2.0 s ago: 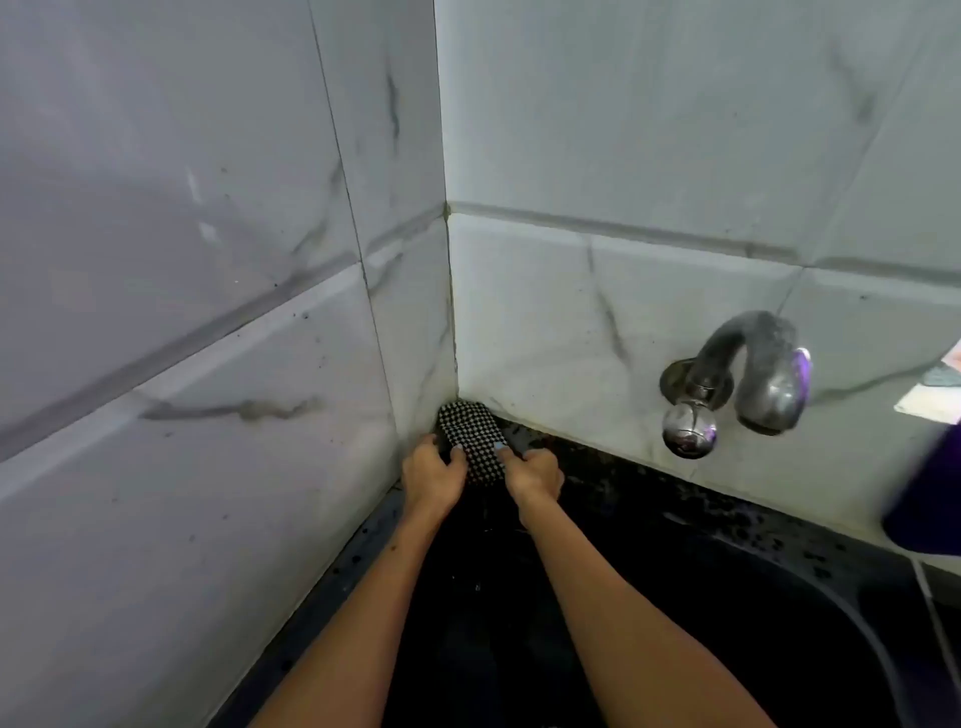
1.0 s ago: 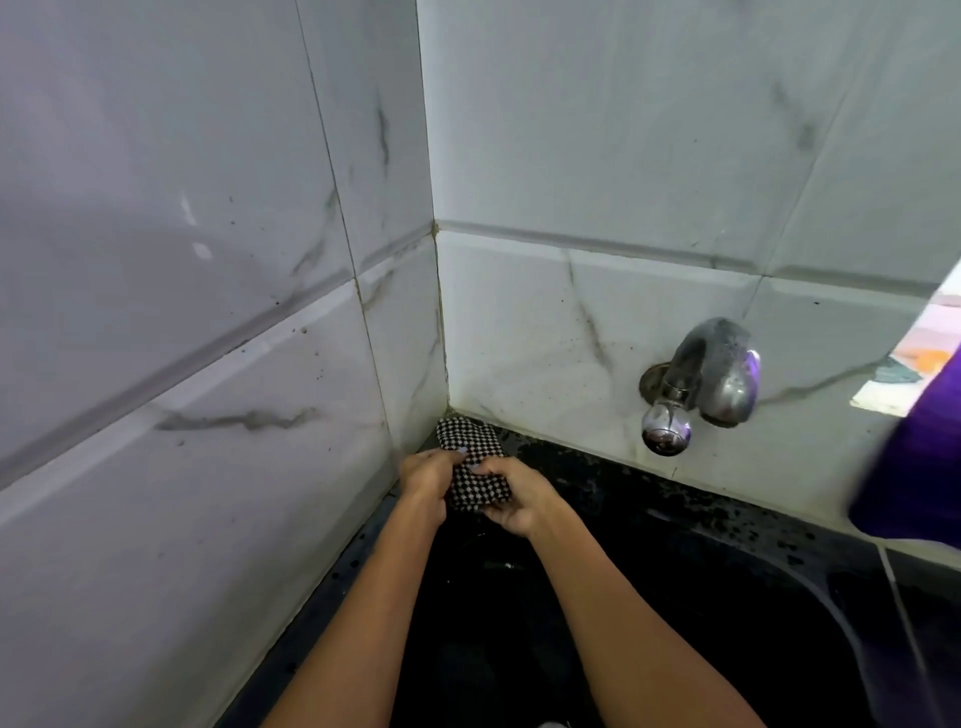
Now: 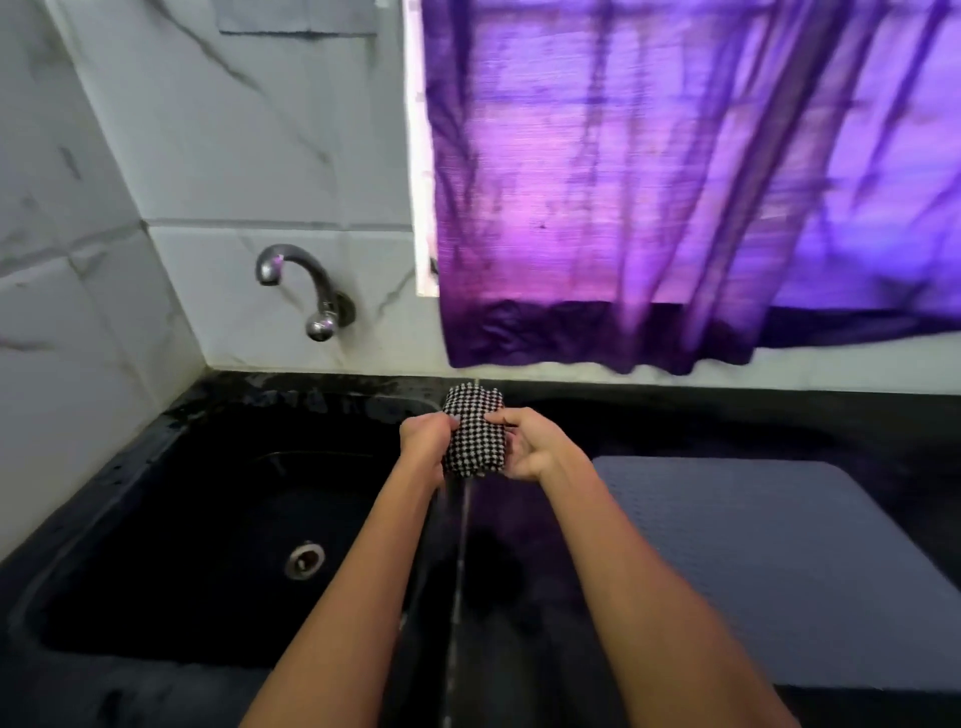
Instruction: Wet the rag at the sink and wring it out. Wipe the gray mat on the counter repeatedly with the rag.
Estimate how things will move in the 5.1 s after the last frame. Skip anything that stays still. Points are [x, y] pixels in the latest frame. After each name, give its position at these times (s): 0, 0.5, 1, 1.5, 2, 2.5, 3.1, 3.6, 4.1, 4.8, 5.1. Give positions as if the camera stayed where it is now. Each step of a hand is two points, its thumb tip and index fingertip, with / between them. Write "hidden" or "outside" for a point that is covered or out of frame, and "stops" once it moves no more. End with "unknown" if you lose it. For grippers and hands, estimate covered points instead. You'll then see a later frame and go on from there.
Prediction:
black-and-white checkered rag: [473, 429] [663, 519] [684, 471] [644, 510] [640, 516] [678, 463] [639, 506] [625, 481] [630, 486] [622, 467] [639, 452]
left hand: [462, 425]/[460, 421] [638, 513]/[642, 509] [625, 537]/[602, 498] [618, 547]/[592, 506] [620, 546]/[591, 503] [631, 534]/[598, 492] [619, 534]/[591, 493] [620, 533]/[593, 492] [621, 533]/[596, 492] [621, 531]/[593, 491] [630, 530]/[594, 491]
right hand: [479, 422]/[470, 430] [674, 516]/[654, 516] [688, 490]/[691, 460] [627, 527]/[633, 527] [626, 546]/[625, 510] [691, 496]/[683, 462] [649, 519]/[628, 506] [635, 491]/[619, 474] [641, 489]/[623, 473] [646, 484]/[615, 462] [652, 461]/[640, 442]

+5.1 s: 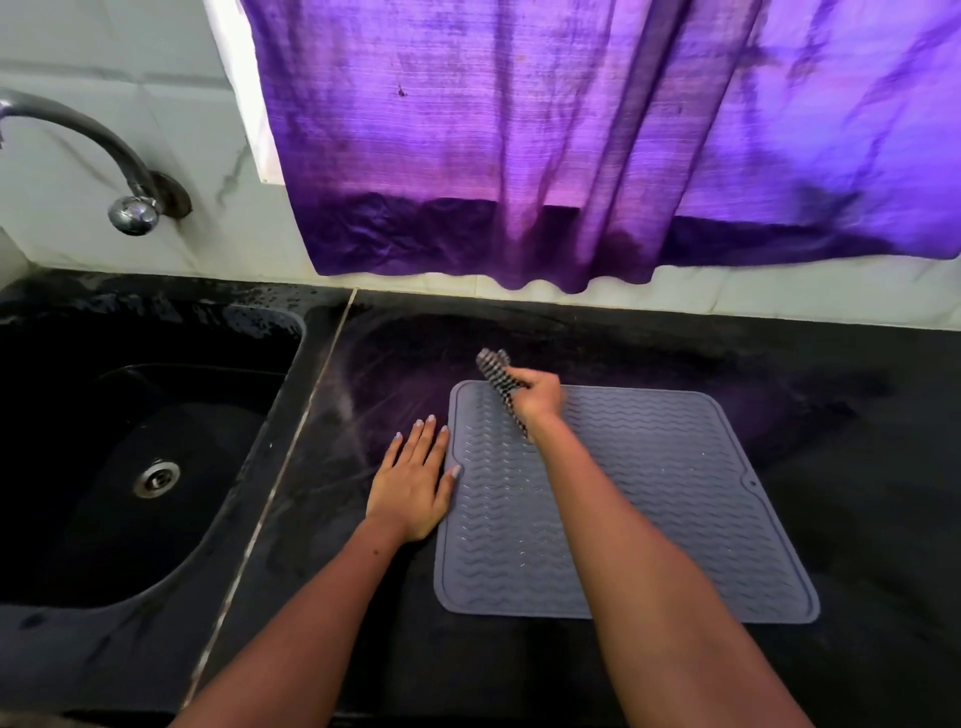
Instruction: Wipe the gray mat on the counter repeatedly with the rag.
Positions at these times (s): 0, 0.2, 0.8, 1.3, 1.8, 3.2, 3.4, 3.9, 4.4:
black-and-white checkered rag: [502, 380] [510, 354] [499, 395] [536, 397] [558, 372] [598, 398] [628, 367] [639, 398] [654, 390]
right hand: [513, 391]/[506, 369] [538, 386]/[516, 352] [531, 404]/[501, 389] [553, 419]/[528, 393] [581, 379]/[559, 359] [633, 418]/[599, 396] [658, 386]/[636, 362] [655, 420]/[633, 386] [685, 402]/[674, 374]

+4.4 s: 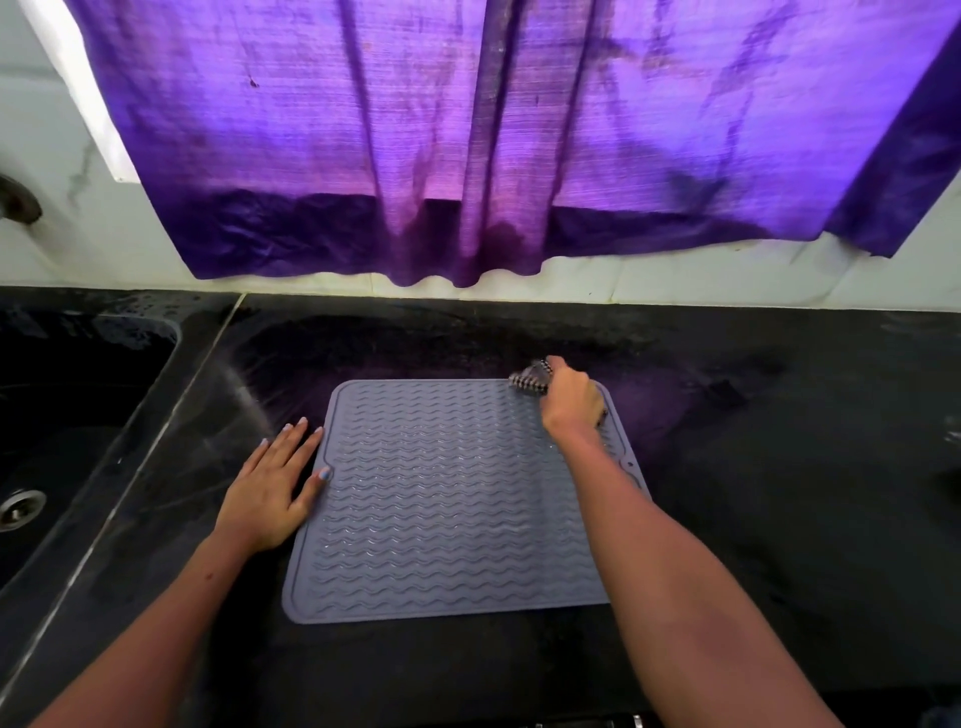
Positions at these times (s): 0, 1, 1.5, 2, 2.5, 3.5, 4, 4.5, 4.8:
black-and-white checkered rag: [536, 378] [569, 390] [583, 383] [576, 414] [591, 440] [608, 489] [634, 487] [604, 519] [611, 509]
right hand: [564, 388]/[555, 361] [584, 408]/[576, 373] [605, 398]/[597, 382] [589, 436]/[574, 407] [606, 467]/[594, 437] [606, 522]/[608, 471] [651, 513]/[634, 478] [602, 564]/[609, 508] [633, 545]/[621, 499]

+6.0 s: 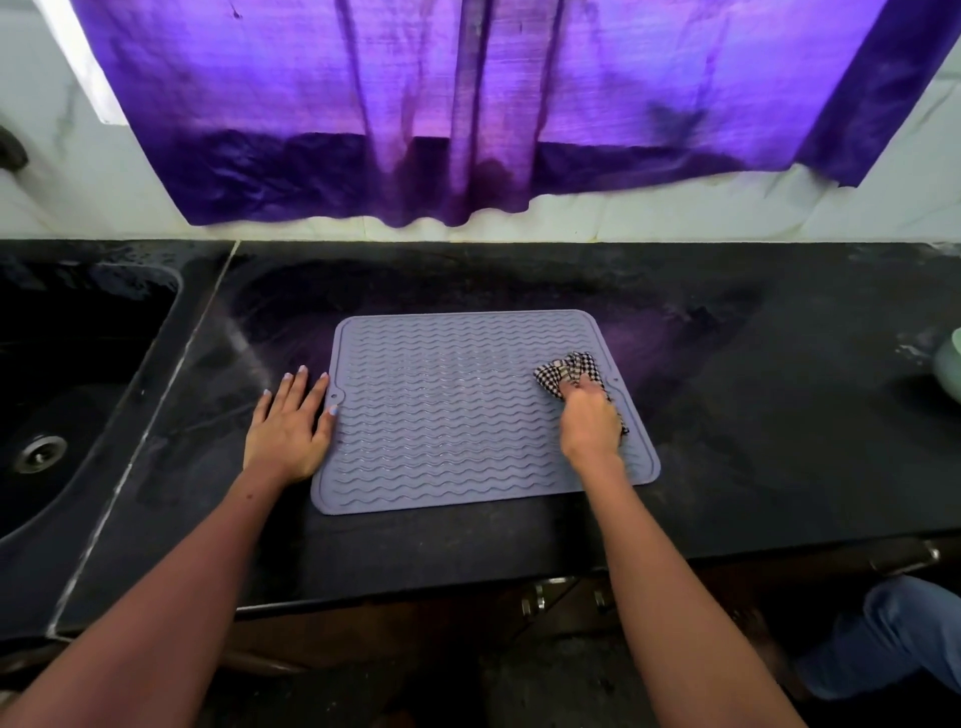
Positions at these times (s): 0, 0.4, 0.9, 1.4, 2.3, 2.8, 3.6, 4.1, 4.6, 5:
black-and-white checkered rag: [572, 378] [584, 379] [568, 429] [567, 405] [512, 423] [433, 459] [370, 462] [334, 460] [343, 443] [351, 425]
left hand: [332, 407]/[319, 374] [331, 408]/[320, 375] [330, 407]/[320, 373] [329, 420]/[318, 385] [324, 422]/[318, 393] [321, 424]/[320, 390] [310, 435]/[313, 395] stops
right hand: [583, 406]/[569, 378] [602, 393]/[589, 367] [570, 462]/[566, 424] [574, 435]/[575, 412] [524, 451]/[512, 415] [457, 471]/[436, 457] [382, 478]/[361, 457] [350, 493]/[330, 442] [372, 469]/[347, 424] [356, 458]/[356, 429]

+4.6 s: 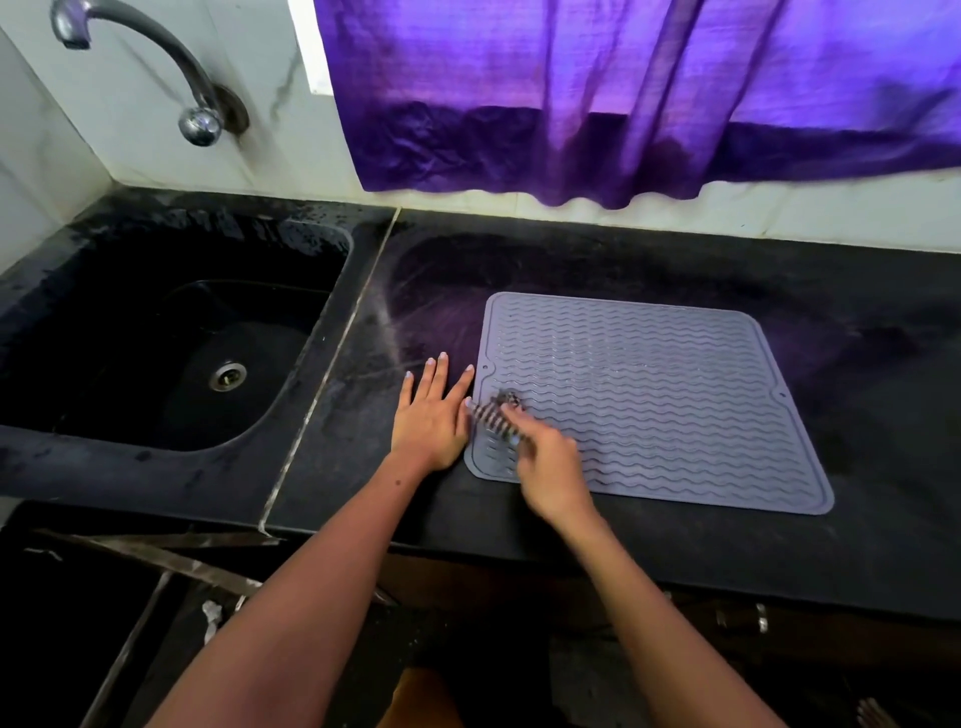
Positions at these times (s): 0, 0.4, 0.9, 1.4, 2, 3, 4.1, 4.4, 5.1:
black-and-white checkered rag: [500, 414] [505, 397] [522, 361] [500, 364] [506, 346] [504, 329] [516, 302] [518, 284] [541, 292]
left hand: [468, 400]/[467, 363] [466, 404]/[468, 362] [471, 405]/[465, 365] [471, 407]/[463, 372] [473, 407]/[463, 369] [476, 388]/[473, 351] stops
right hand: [525, 444]/[505, 396] [509, 430]/[506, 402] [536, 387]/[538, 347] [505, 393]/[499, 341] [512, 376]/[506, 324] [503, 351]/[503, 313] [526, 326]/[513, 292] [543, 313]/[524, 273] [561, 302]/[543, 277]

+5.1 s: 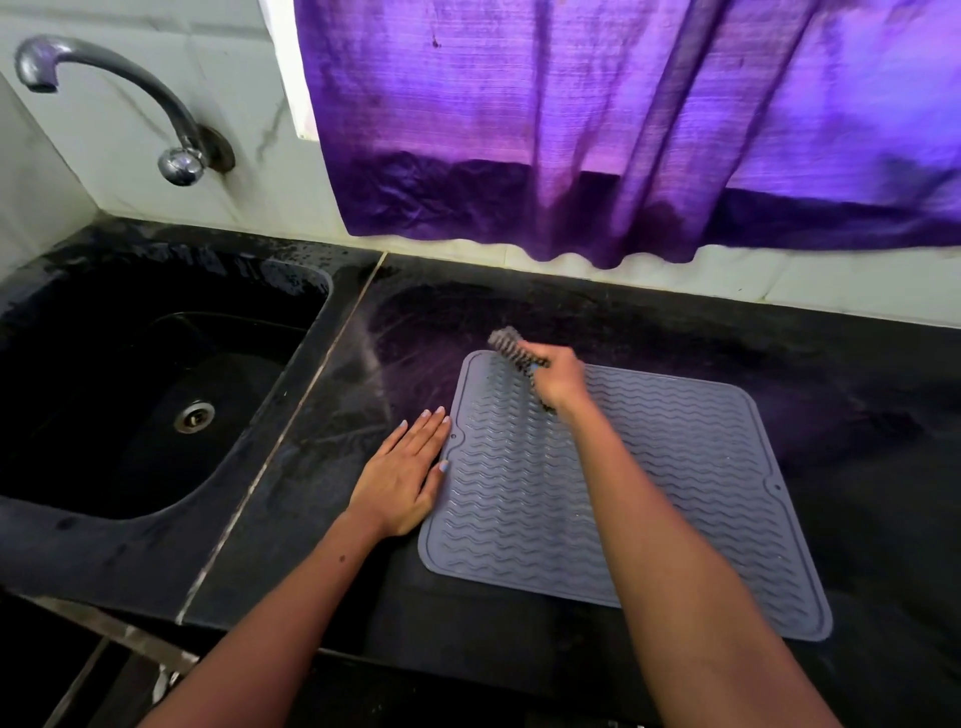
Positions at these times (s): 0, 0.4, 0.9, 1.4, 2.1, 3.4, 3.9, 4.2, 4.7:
black-and-white checkered rag: [520, 356] [536, 382] [555, 363] [564, 407] [617, 420] [714, 421] [724, 452] [746, 450] [738, 464]
right hand: [540, 368]/[523, 339] [564, 413]/[530, 373] [590, 395]/[562, 359] [582, 447]/[556, 392] [640, 457]/[611, 410] [753, 447]/[727, 411] [736, 475]/[724, 452] [771, 459]/[754, 432] [746, 489]/[730, 458]

